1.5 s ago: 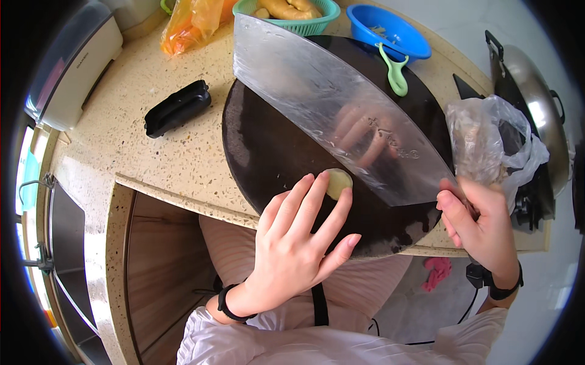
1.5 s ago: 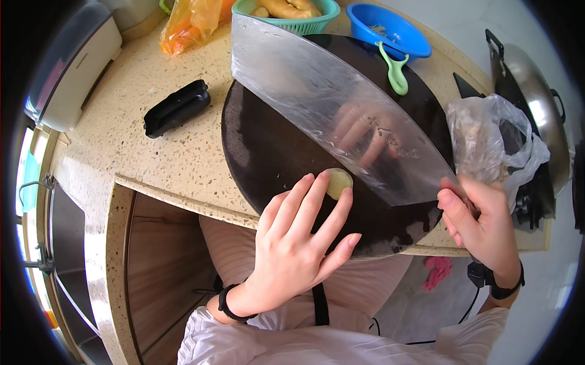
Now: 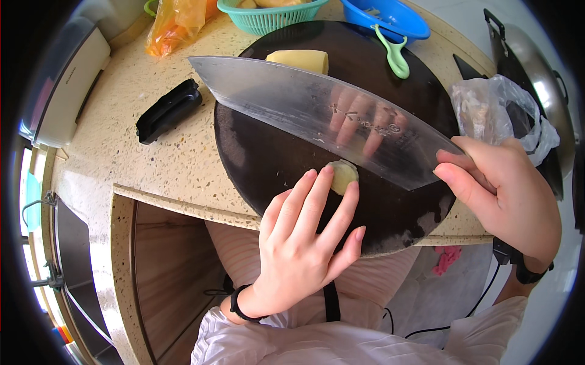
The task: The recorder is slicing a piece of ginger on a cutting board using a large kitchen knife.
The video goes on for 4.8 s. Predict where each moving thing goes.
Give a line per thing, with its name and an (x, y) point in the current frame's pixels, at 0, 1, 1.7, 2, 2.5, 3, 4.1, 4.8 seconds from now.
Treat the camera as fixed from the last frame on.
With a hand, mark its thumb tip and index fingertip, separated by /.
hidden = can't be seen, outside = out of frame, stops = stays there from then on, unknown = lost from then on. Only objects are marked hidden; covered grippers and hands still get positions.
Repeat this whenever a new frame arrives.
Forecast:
large steel cleaver: (324, 114) (325, 120) (328, 124) (328, 127) (328, 129) (326, 128) (326, 125) (322, 124)
right hand: (437, 183)/(450, 169) (431, 194)/(441, 175) (443, 202)/(462, 190) (444, 205)/(470, 200) (447, 205)/(476, 207) (445, 216)/(461, 197) (433, 177)/(442, 157) (434, 203)/(440, 171)

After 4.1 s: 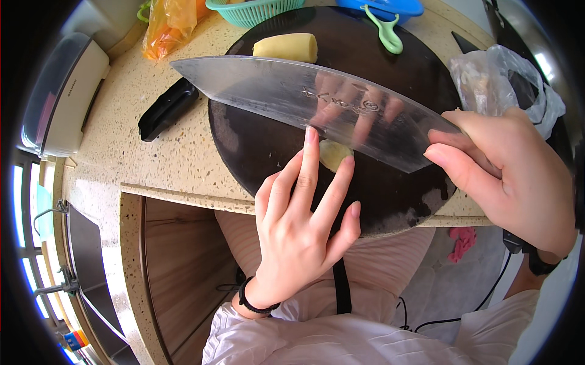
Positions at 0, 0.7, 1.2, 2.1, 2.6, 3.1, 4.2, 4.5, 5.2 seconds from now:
large steel cleaver: (315, 103) (313, 104) (300, 115) (305, 106) (296, 111) (291, 100) (288, 104) (299, 101) (300, 109)
right hand: (432, 149)/(442, 129) (437, 177)/(442, 144) (404, 163)/(431, 166) (428, 163)/(436, 141) (416, 175)/(435, 170) (421, 161)/(426, 120) (424, 159)/(432, 124) (441, 168)/(443, 119) (434, 176)/(445, 139)

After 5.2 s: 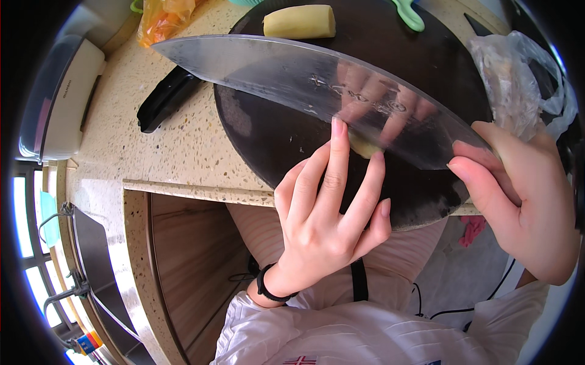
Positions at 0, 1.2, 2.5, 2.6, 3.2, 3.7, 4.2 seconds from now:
large steel cleaver: (320, 87) (313, 78) (304, 77) (306, 77) (300, 76) (300, 78) (297, 82)
thin ginger slices: (364, 147) (362, 146) (363, 148) (364, 148) (362, 150) (358, 151) (352, 150)
left hand: (376, 198)/(372, 157) (375, 194)/(371, 156) (374, 195)/(368, 163) (374, 196)/(369, 164) (371, 196)/(368, 164) (371, 197)/(367, 162) (366, 195)/(359, 159)
right hand: (467, 163)/(477, 124) (467, 152)/(472, 105) (449, 149)/(451, 132) (446, 142)/(450, 121) (439, 136)/(449, 111) (421, 132)/(441, 99) (427, 159)/(447, 162)

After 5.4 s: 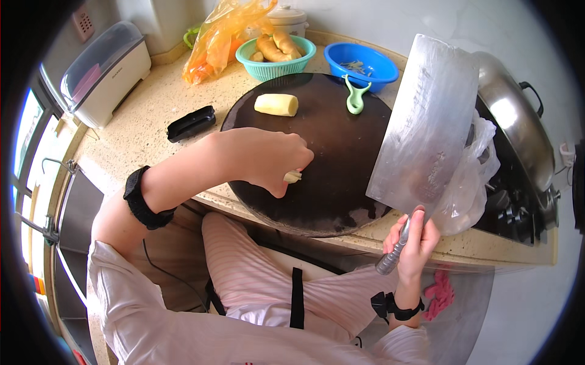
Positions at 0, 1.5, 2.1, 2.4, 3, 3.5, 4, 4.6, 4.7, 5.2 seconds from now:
large steel cleaver: (425, 128) (452, 171) (438, 155) (424, 145) (424, 145) (429, 144) (362, 124) (330, 125) (327, 126) (334, 132)
thin ginger slices: (292, 176) (358, 45) hidden hidden hidden hidden hidden hidden hidden hidden
peeled ginger chunk: (276, 105) (276, 105) (276, 105) (276, 105) (281, 124) (290, 177) stops
left hand: (276, 187)/(290, 170) (365, 47)/(365, 45) (332, 46)/(323, 41) (269, 111)/(275, 90) (286, 138)/(278, 118) (306, 190)/(286, 161) (304, 193)/(290, 160) stops
right hand: (418, 211)/(403, 226) (421, 233)/(404, 241) (409, 227)/(398, 236) (407, 218)/(396, 230) (407, 216)/(403, 220) (406, 220)/(403, 219) (386, 234)/(389, 244) (365, 240)/(370, 237) (363, 241)/(367, 238) (365, 245)/(369, 242)

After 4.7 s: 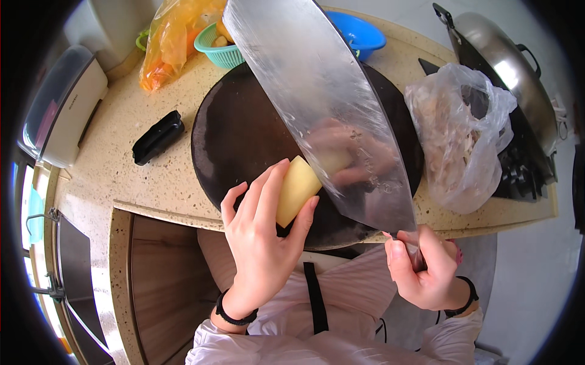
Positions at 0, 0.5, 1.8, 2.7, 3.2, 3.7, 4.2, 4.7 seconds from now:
large steel cleaver: (324, 111) (333, 116) (343, 117) (330, 117) (319, 119) (310, 127) (312, 116) (324, 116)
left hand: (308, 201)/(285, 163) (309, 201)/(285, 164) (311, 203)/(287, 164) (317, 207)/(289, 166) (322, 211)/(291, 170) (322, 208)/(294, 174) (316, 206)/(287, 168) (315, 206)/(283, 167)
right hand: (391, 247)/(396, 242) (393, 248)/(396, 244) (399, 253)/(400, 253) (399, 256)/(408, 255) (440, 249)/(431, 198) (448, 219)/(419, 168) (413, 238)/(414, 212) (394, 256)/(402, 246)

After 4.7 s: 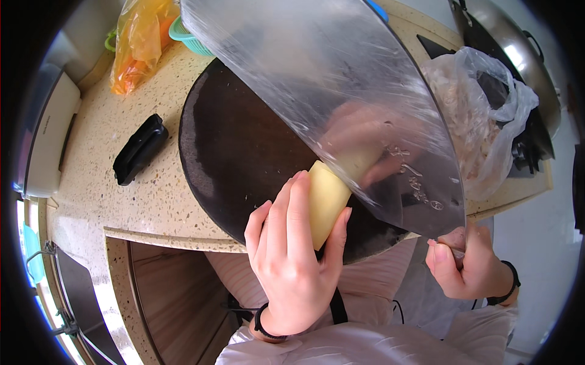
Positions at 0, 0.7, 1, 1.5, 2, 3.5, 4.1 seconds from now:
large steel cleaver: (338, 105) (315, 112) (311, 117) (321, 113) (303, 137) (314, 125) (312, 109)
peeled ginger chunk: (325, 201) (335, 200) (339, 200) (336, 201) (321, 203) stops
left hand: (337, 212)/(300, 175) (343, 211)/(305, 176) (350, 208)/(311, 176) (346, 210)/(310, 174) (338, 207)/(301, 173) (333, 199)/(301, 170) (330, 204)/(300, 172)
right hand: (425, 259)/(432, 247) (458, 246)/(454, 204) (473, 210)/(452, 170) (478, 226)/(449, 163) (424, 220)/(420, 194) (417, 181)/(427, 194) (419, 195)/(426, 203)

